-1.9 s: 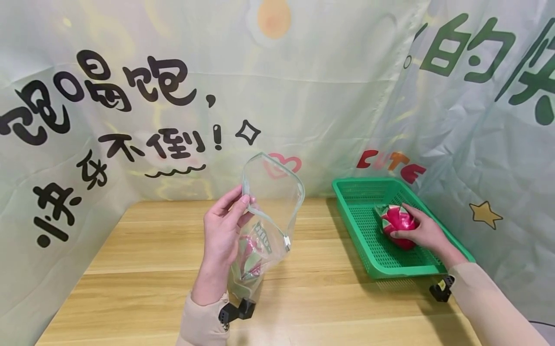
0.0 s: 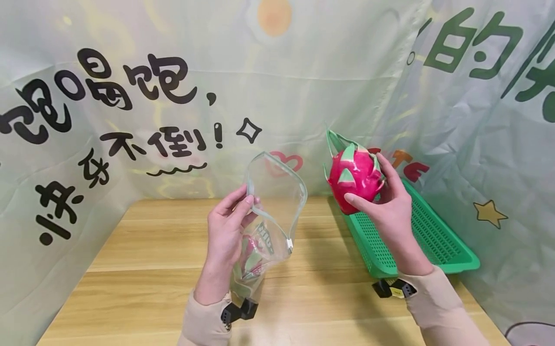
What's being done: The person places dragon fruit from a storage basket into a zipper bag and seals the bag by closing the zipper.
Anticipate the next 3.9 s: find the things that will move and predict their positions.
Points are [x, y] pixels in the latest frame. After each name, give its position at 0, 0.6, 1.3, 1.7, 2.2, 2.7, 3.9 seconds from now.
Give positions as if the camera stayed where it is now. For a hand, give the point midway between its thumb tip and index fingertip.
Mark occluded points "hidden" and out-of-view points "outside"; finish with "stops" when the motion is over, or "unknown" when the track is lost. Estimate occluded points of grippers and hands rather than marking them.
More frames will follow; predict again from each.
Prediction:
pink dragon fruit: [355, 178] [314, 166] [282, 176] [275, 189] [263, 204] [260, 210] [259, 223]
clear zipper bag with green dinosaur print: [265, 231] [264, 232] [263, 235] [256, 238] [249, 243] [247, 244] [255, 235]
left hand: [255, 193] [261, 194] [256, 194] [240, 190] [236, 191] [233, 190] [229, 187]
right hand: [369, 172] [327, 160] [293, 174] [283, 193] [271, 212] [268, 209] [296, 198]

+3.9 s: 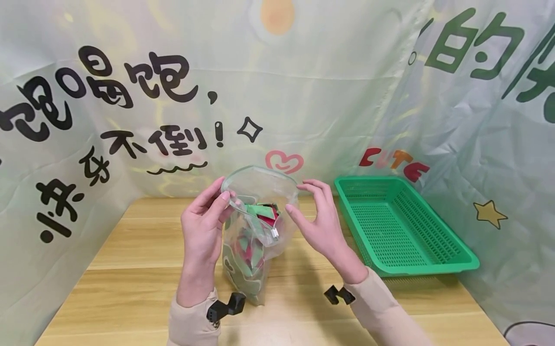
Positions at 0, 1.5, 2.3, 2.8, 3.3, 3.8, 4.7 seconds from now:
pink dragon fruit: [259, 222] [262, 225] [262, 226] [255, 229] [249, 228] [244, 230] [244, 227]
left hand: [230, 186] [236, 180] [238, 181] [212, 172] [199, 182] [186, 191] [203, 173]
right hand: [297, 197] [296, 220] [312, 212] [327, 190] [321, 191] [312, 183] [298, 186]

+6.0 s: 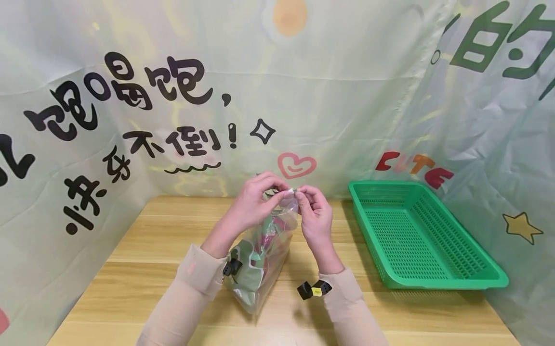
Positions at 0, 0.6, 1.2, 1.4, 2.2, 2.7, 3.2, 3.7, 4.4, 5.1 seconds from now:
pink dragon fruit: [275, 231] [275, 231] [274, 232] [274, 232] [271, 232] [260, 239] [258, 243] [262, 240] [257, 244] [248, 254]
clear zipper bag with green dinosaur print: [265, 248] [263, 248] [263, 249] [263, 249] [263, 249] [262, 253] [263, 254] [266, 254] [264, 256] [262, 267]
left hand: [293, 193] [293, 192] [291, 193] [291, 194] [289, 196] [278, 199] [271, 204] [274, 204] [269, 203] [262, 228]
right hand: [302, 193] [306, 192] [301, 193] [301, 193] [305, 192] [306, 192] [307, 191] [309, 191] [303, 196] [296, 206]

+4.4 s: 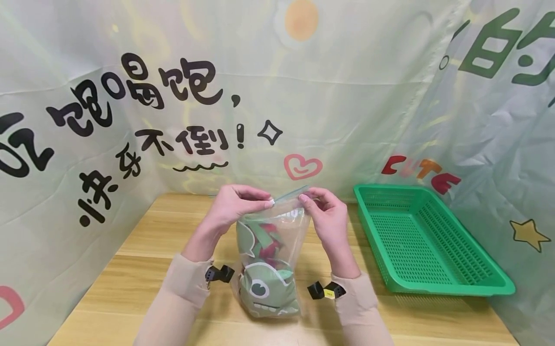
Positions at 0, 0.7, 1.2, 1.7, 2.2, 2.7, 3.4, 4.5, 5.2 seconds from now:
pink dragon fruit: [262, 241] [253, 251] [253, 250] [252, 252] [256, 252] [260, 251] [264, 250] [267, 251] [265, 246]
clear zipper bag with green dinosaur print: [269, 254] [266, 263] [266, 264] [268, 262] [273, 261] [276, 259] [281, 257] [284, 254] [280, 252]
left hand: [275, 202] [268, 226] [265, 223] [254, 218] [250, 217] [247, 217] [241, 215] [229, 212] [233, 188]
right hand: [308, 196] [301, 206] [303, 205] [309, 199] [316, 196] [321, 195] [329, 193] [336, 190] [333, 194]

